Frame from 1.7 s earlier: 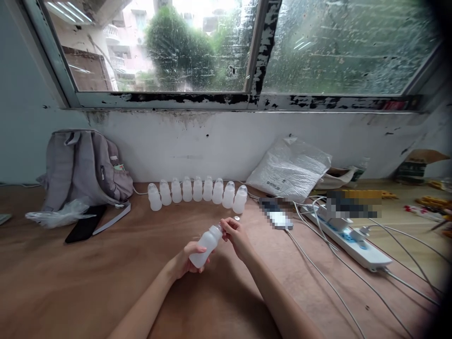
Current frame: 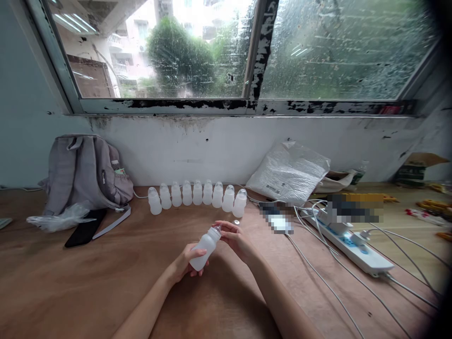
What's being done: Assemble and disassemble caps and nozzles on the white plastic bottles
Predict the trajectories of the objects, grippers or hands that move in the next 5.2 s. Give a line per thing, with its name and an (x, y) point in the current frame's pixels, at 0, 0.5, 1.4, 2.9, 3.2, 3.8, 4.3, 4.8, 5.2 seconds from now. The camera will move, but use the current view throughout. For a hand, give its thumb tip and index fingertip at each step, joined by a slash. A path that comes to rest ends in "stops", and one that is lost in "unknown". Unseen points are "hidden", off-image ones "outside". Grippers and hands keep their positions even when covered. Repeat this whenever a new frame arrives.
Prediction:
white plastic bottle: (203, 251) (200, 251) (142, 213) stops
white screw collar ring: (213, 234) (221, 228) (209, 242) (195, 246) (196, 247) (164, 227) stops
clear silicone nozzle: (218, 228) (226, 223) (211, 236) (199, 246) (200, 246) (200, 240) (197, 226) stops
left hand: (206, 249)/(209, 252) (200, 243)/(206, 250) (147, 216)/(141, 211) (197, 250)/(200, 237) (198, 253)/(200, 240) (165, 229)/(161, 222) (162, 231)/(162, 223) (161, 228)/(164, 224) (156, 212)/(159, 205)
right hand: (222, 231)/(218, 223) (228, 223)/(223, 221) (213, 234)/(211, 234) (199, 244)/(198, 242) (199, 243)/(198, 243) (200, 242)/(201, 236) (198, 228)/(198, 221) (199, 225)/(197, 220) (199, 225)/(197, 218)

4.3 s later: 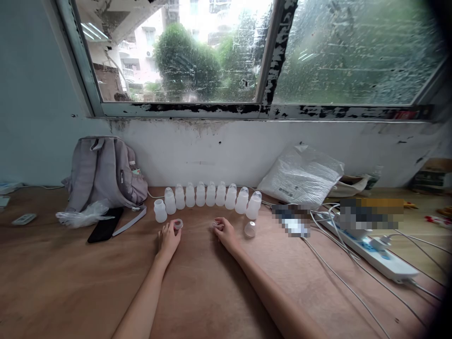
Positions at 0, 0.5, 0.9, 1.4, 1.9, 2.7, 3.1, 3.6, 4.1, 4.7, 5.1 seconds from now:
white plastic bottle: (170, 203) (170, 203) (170, 203) (172, 205) (197, 233) (222, 243) (222, 259) (213, 263) (195, 239) stops
clear dome cap: (169, 192) (169, 192) (169, 192) (170, 192) (192, 215) (234, 230) (239, 231) (241, 236) (244, 224) (240, 226) (240, 226)
white screw collar ring: hidden hidden hidden hidden (196, 221) (230, 234) (234, 238) (232, 242) (200, 221) stops
clear silicone nozzle: hidden hidden hidden hidden hidden hidden hidden (237, 238) (201, 214) stops
left hand: (179, 230)/(178, 223) (178, 228)/(181, 224) (175, 211)/(177, 205) (176, 191)/(172, 187) (196, 211)/(189, 206) (228, 250)/(226, 235) (233, 262)/(238, 252) (217, 262)/(229, 261) (201, 233)/(208, 227) (205, 233)/(207, 227) (206, 233)/(207, 228)
right hand: (215, 229)/(214, 222) (215, 226)/(212, 221) (215, 225)/(212, 219) (221, 223)/(219, 218) (212, 244)/(206, 231) (227, 228)/(231, 230) (234, 225)/(240, 234) (242, 227)/(241, 235) (243, 222)/(245, 216) (250, 230)/(254, 218) (252, 227)/(253, 215)

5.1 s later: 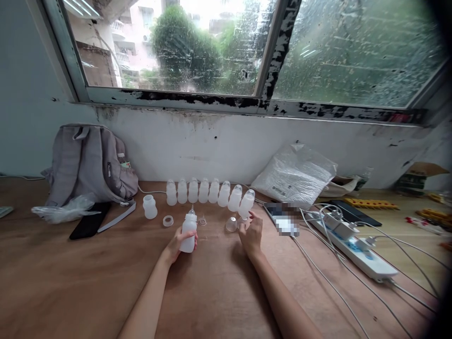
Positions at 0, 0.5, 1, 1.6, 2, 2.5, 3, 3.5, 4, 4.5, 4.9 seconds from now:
white plastic bottle: (189, 236) (190, 237) (212, 249) (209, 261) (206, 253) (212, 256) (203, 238) (200, 234) (169, 199) (162, 202) (161, 200)
white screw collar ring: (191, 218) (193, 219) (220, 234) (221, 235) (214, 230) (222, 235) (222, 228) (223, 227) (221, 235) (213, 242) (207, 243)
clear silicone nozzle: (192, 211) (194, 211) (223, 229) (224, 229) (217, 222) (225, 228) (226, 224) (228, 225) (225, 232) (214, 237) (209, 239)
left hand: (196, 232)/(197, 226) (199, 233)/(199, 227) (223, 256)/(221, 239) (214, 255)/(224, 257) (209, 245)/(221, 247) (212, 233)/(226, 245) (206, 226)/(203, 217) (204, 236)/(202, 227) (173, 195)/(166, 192) (166, 196)/(159, 192) (170, 198)/(165, 188)
right hand: (243, 225)/(245, 214) (230, 225)/(226, 222) (213, 229)/(219, 237) (216, 230)/(215, 233) (227, 220)/(222, 223) (227, 221)/(227, 226) (230, 220)/(228, 221) (232, 220)/(231, 222) (227, 224)/(226, 227) (214, 231)/(215, 234) (208, 242)/(208, 237)

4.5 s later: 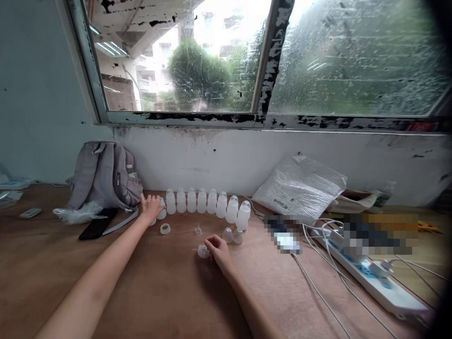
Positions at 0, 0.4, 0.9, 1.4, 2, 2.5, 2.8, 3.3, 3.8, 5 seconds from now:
white screw collar ring: (203, 251) (198, 252) (196, 244) (193, 250) (184, 238) (178, 231) (177, 231) (176, 225) stops
clear silicone nozzle: (205, 246) (200, 247) (198, 241) (195, 248) (201, 246) (197, 238) (200, 237) (206, 229) (203, 229) (201, 227)
left hand: (165, 204)/(159, 200) (167, 206)/(163, 196) (190, 248)/(197, 235) (194, 257)/(199, 244) (186, 244)/(187, 233) (178, 235)/(177, 225) (177, 233)/(178, 228) (171, 234)/(174, 225) (173, 235)/(175, 229) (173, 233)/(175, 225)
right hand: (205, 240)/(207, 243) (199, 251)/(200, 246) (201, 250)/(201, 244) (200, 254)/(197, 249) (203, 253)/(198, 247) (201, 245)/(198, 240) (204, 244)/(202, 239) (210, 232)/(208, 227) (207, 234)/(204, 229) (213, 230)/(216, 223)

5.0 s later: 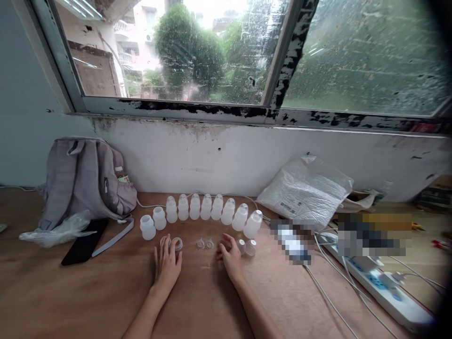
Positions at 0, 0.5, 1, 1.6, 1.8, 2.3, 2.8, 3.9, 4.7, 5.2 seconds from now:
white plastic bottle: (172, 213) (172, 212) (179, 218) (192, 260) (204, 260) (209, 278) (213, 277) (191, 258) (194, 259) (195, 267)
clear dome cap: (171, 201) (171, 200) (173, 211) (193, 248) (219, 248) (227, 261) (234, 250) (233, 248) (235, 247) hidden
clear nozzle with white collar: hidden hidden hidden (193, 252) (216, 251) (223, 265) (229, 258) (199, 236) (201, 237) (197, 241)
clear dome cap: (251, 248) (251, 248) (251, 248) (251, 248) (251, 248) (251, 248) (251, 248) (258, 245) (261, 246) (263, 250)
left hand: (178, 251)/(179, 240) (173, 205)/(173, 196) (178, 217)/(177, 207) (197, 266)/(191, 242) (201, 271)/(203, 247) (213, 285)/(212, 274) (206, 267)/(221, 284) (186, 254)/(196, 263) (189, 256)/(199, 264) (202, 275)/(203, 264)

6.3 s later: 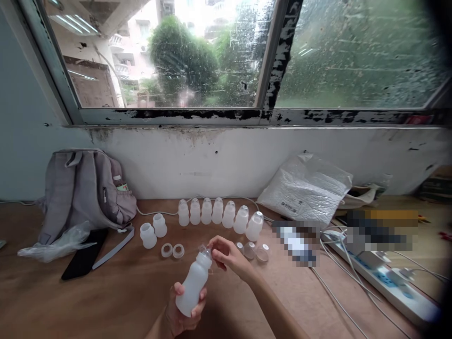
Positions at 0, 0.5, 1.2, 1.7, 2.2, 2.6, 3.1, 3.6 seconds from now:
white plastic bottle: (192, 288) (197, 294) (202, 289) (194, 266) (185, 241) (171, 217) stops
clear nozzle with white collar: (205, 257) (212, 265) (220, 247) (222, 250) (224, 250) (223, 252) (225, 250) (218, 248)
left hand: (184, 288)/(199, 298) (187, 290)/(204, 306) (196, 280)/(209, 285) (200, 274)/(192, 261) (188, 238)/(186, 225) (173, 213)/(171, 207) (173, 216)/(172, 210) (188, 229)/(186, 217)
right hand: (211, 251)/(210, 249) (215, 253)/(221, 257) (228, 242)/(225, 240) (226, 244)/(224, 243) (227, 243)/(225, 243) (225, 247)/(223, 247) (229, 245)/(225, 246) (222, 241)/(224, 245)

